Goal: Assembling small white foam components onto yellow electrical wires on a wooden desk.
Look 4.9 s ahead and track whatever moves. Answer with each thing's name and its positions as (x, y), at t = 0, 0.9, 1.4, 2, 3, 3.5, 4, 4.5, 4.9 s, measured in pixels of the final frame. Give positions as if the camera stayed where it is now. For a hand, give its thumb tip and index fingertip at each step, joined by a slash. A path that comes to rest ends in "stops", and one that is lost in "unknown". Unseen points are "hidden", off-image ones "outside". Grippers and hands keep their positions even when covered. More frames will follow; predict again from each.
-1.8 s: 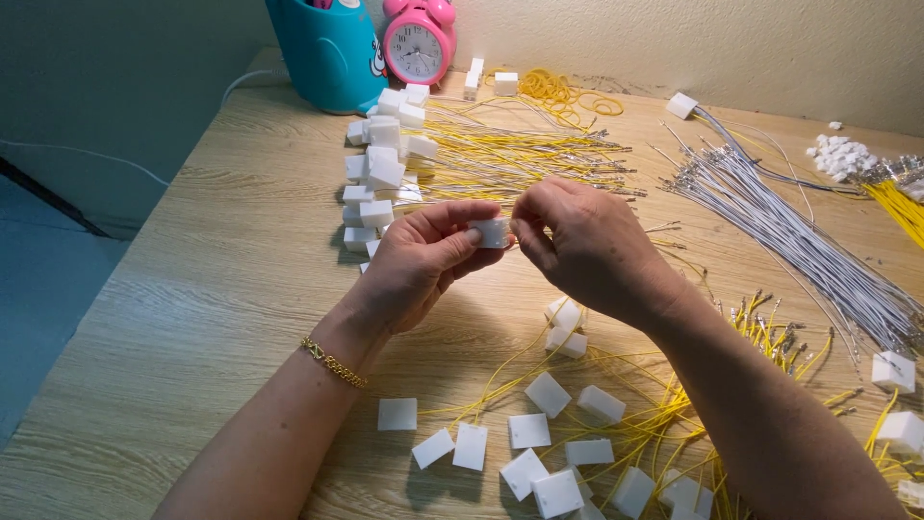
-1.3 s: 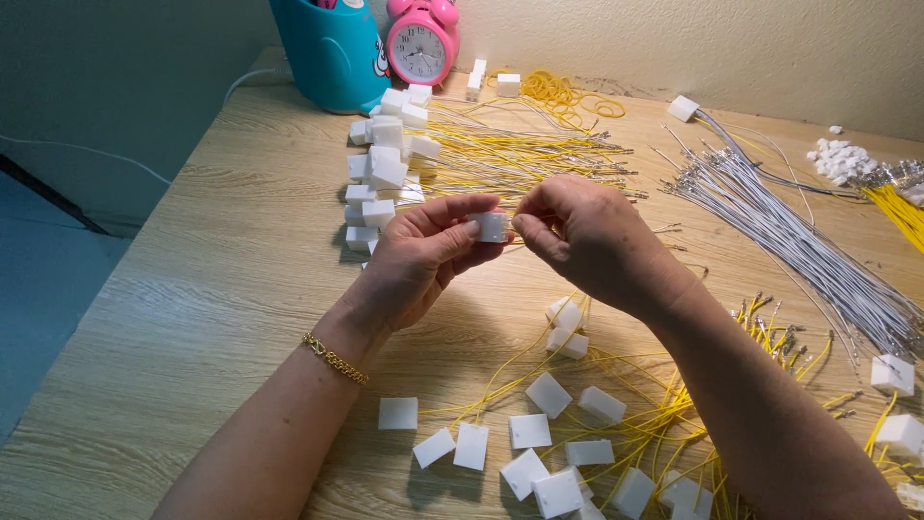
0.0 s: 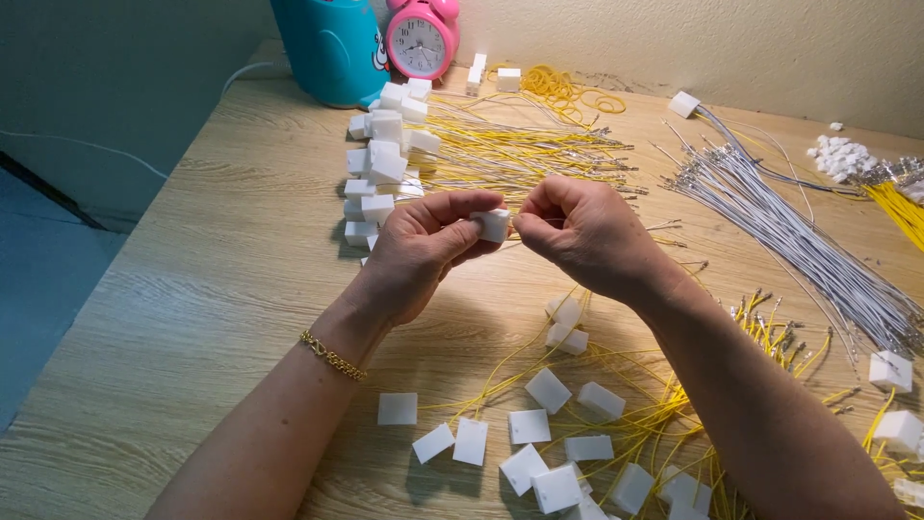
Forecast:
white connector block with yellow wire: (492, 224) (487, 218) (440, 215) stops
white connector block with yellow wire: (471, 441) (471, 441) (471, 441) (471, 441) (471, 441) (502, 359) (465, 273) stops
left hand: (481, 223)/(496, 194) (475, 216)/(488, 187) (376, 152)/(383, 127) (382, 164)/(377, 128) (446, 351)/(463, 337) (479, 333)/(499, 310) (486, 282)/(490, 242) (467, 287)/(476, 254) (465, 278)/(474, 244)
right hand: (518, 225)/(523, 229) (521, 212)/(517, 214) (611, 158)/(605, 162) (601, 165)/(605, 146) (512, 352)/(507, 343) (547, 297)/(548, 283) (626, 243)/(611, 235) (640, 270)/(637, 267) (533, 277)/(525, 263)

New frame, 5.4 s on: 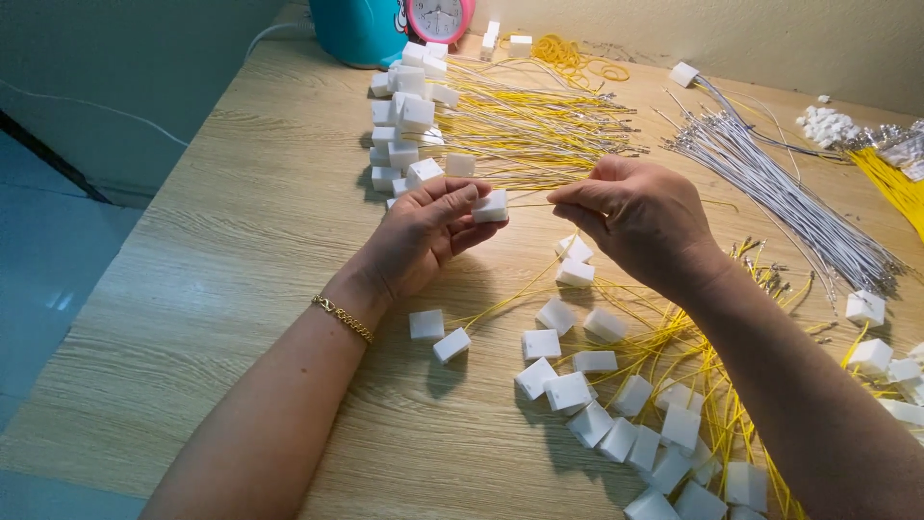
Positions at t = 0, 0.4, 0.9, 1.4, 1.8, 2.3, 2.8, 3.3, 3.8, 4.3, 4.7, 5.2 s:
white connector block with yellow wire: (491, 207) (476, 208) (476, 205) (477, 208) (477, 208) (479, 210) (478, 210) (473, 206) (472, 209) stops
thin grey wire: hidden hidden hidden hidden hidden hidden (796, 147) (665, 170) (506, 198) (507, 205) (501, 206) (497, 207)
left hand: (476, 194)/(487, 181) (471, 203)/(467, 175) (469, 204)/(472, 183) (467, 203)/(471, 185) (468, 202)/(475, 185) stops
right hand: (562, 205)/(549, 196) (577, 211)/(573, 205) (687, 161)/(695, 151) (686, 154)/(691, 157) (685, 163)/(688, 166) (689, 164)/(695, 165) (802, 69)/(794, 70) (717, 52)/(716, 26) (519, 206)/(519, 197) (521, 206)/(519, 203) (512, 204)/(515, 205) (502, 203)/(506, 208)

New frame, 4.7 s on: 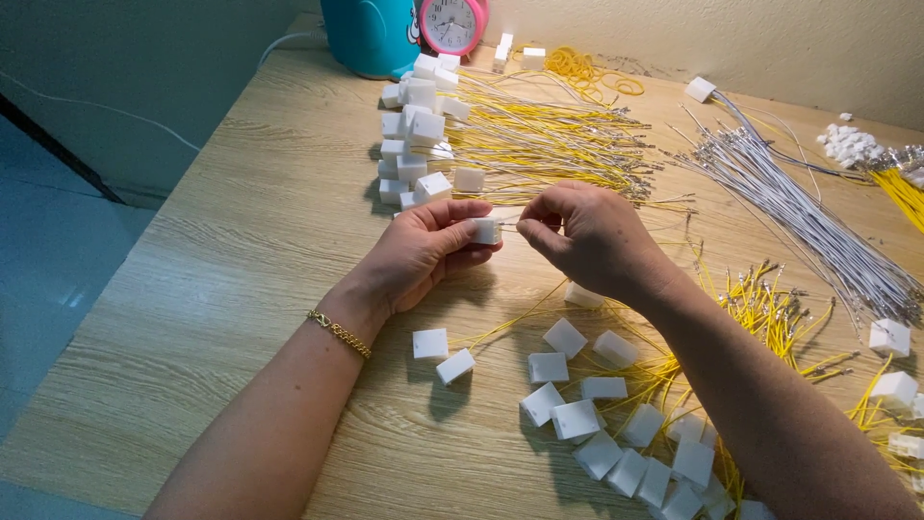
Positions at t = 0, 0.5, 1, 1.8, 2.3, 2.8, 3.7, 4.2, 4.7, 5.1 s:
white connector block with yellow wire: (487, 231) (488, 231) (490, 227) (488, 225) (491, 232) (450, 232) stops
left hand: (476, 224)/(489, 206) (479, 225)/(490, 206) (480, 222)/(490, 204) (479, 218)/(488, 200) (485, 223)/(495, 206) (463, 185)/(457, 151) (375, 184)/(455, 147) (457, 315)/(469, 291) (483, 319)/(501, 313) (467, 332)/(493, 346)
right hand: (524, 224)/(526, 224) (513, 222)/(517, 227) (511, 219)/(514, 228) (516, 218)/(514, 224) (508, 219)/(512, 222) (639, 172)/(617, 132) (617, 172)/(523, 169) (533, 318)/(506, 311) (541, 340)/(527, 333) (546, 357)/(529, 346)

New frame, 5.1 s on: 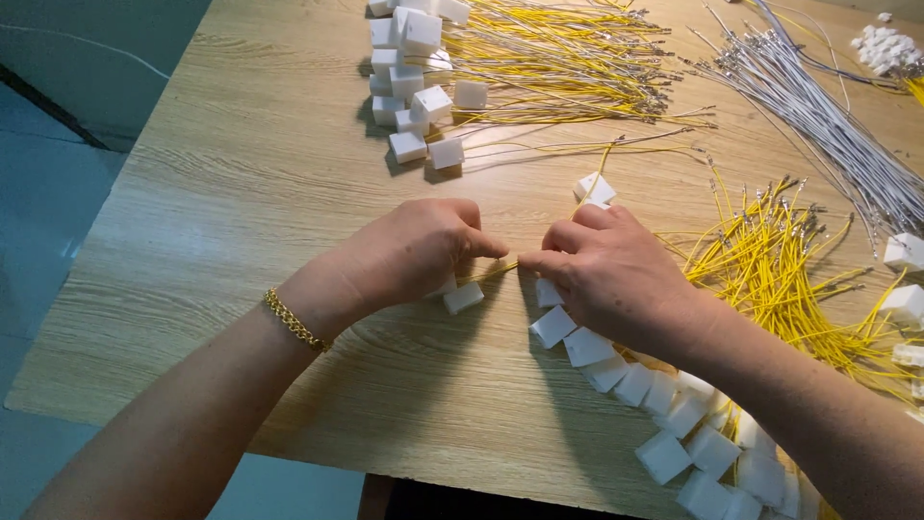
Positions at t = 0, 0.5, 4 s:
left hand: (466, 252)/(493, 265) (458, 262)/(468, 274) (553, 396)/(560, 292)
right hand: (547, 274)/(530, 264) (551, 274)/(530, 262) outside

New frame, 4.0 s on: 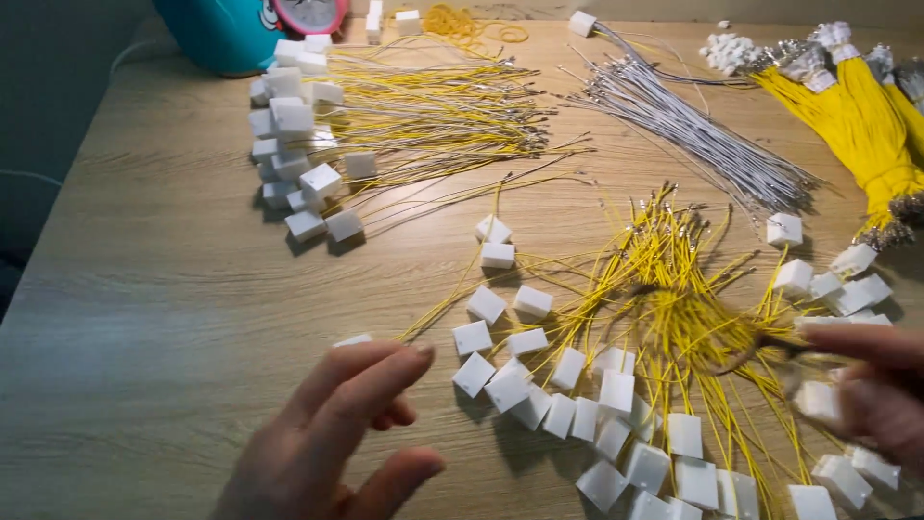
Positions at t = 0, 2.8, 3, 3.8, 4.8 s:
white connector block with yellow wire: (352, 342) (352, 342) (352, 342) (352, 342) (368, 331)

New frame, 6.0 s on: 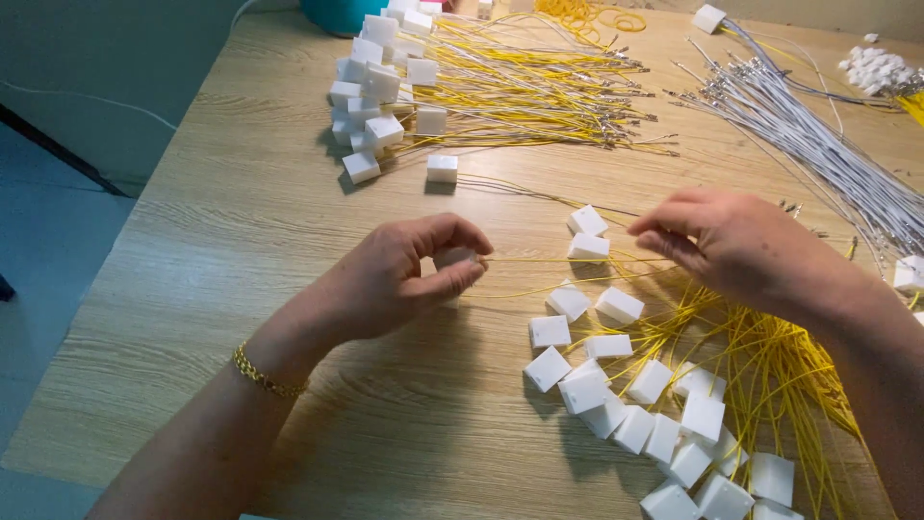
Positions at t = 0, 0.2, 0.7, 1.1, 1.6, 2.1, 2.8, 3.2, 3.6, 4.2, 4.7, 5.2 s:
white connector block with yellow wire: (456, 263) (448, 197) (459, 183) (471, 168) (493, 140) (455, 101) (471, 176) (479, 189) (491, 177) (483, 181) stops
thin grey wire: hidden hidden hidden hidden hidden hidden hidden hidden hidden (714, 23) (514, 167) (517, 170)
left hand: (481, 271)/(487, 266) (453, 208)/(475, 205) (449, 177)/(442, 158) (447, 172)/(422, 150) (527, 155)/(548, 111) (478, 113)/(484, 62) (467, 182)/(471, 150) (472, 195)/(484, 166) (479, 179)/(495, 152) (472, 182)/(494, 159) stops
right hand: (643, 245)/(639, 237) (661, 221)/(662, 204) (661, 234)/(676, 233) (668, 201)/(669, 206) (638, 280)/(611, 268) (704, 276)/(683, 262) (730, 116)/(726, 112) (705, 102)/(708, 108) (700, 120)/(706, 125) (726, 36)/(724, 30) (533, 167)/(535, 167) (531, 164)/(539, 175)

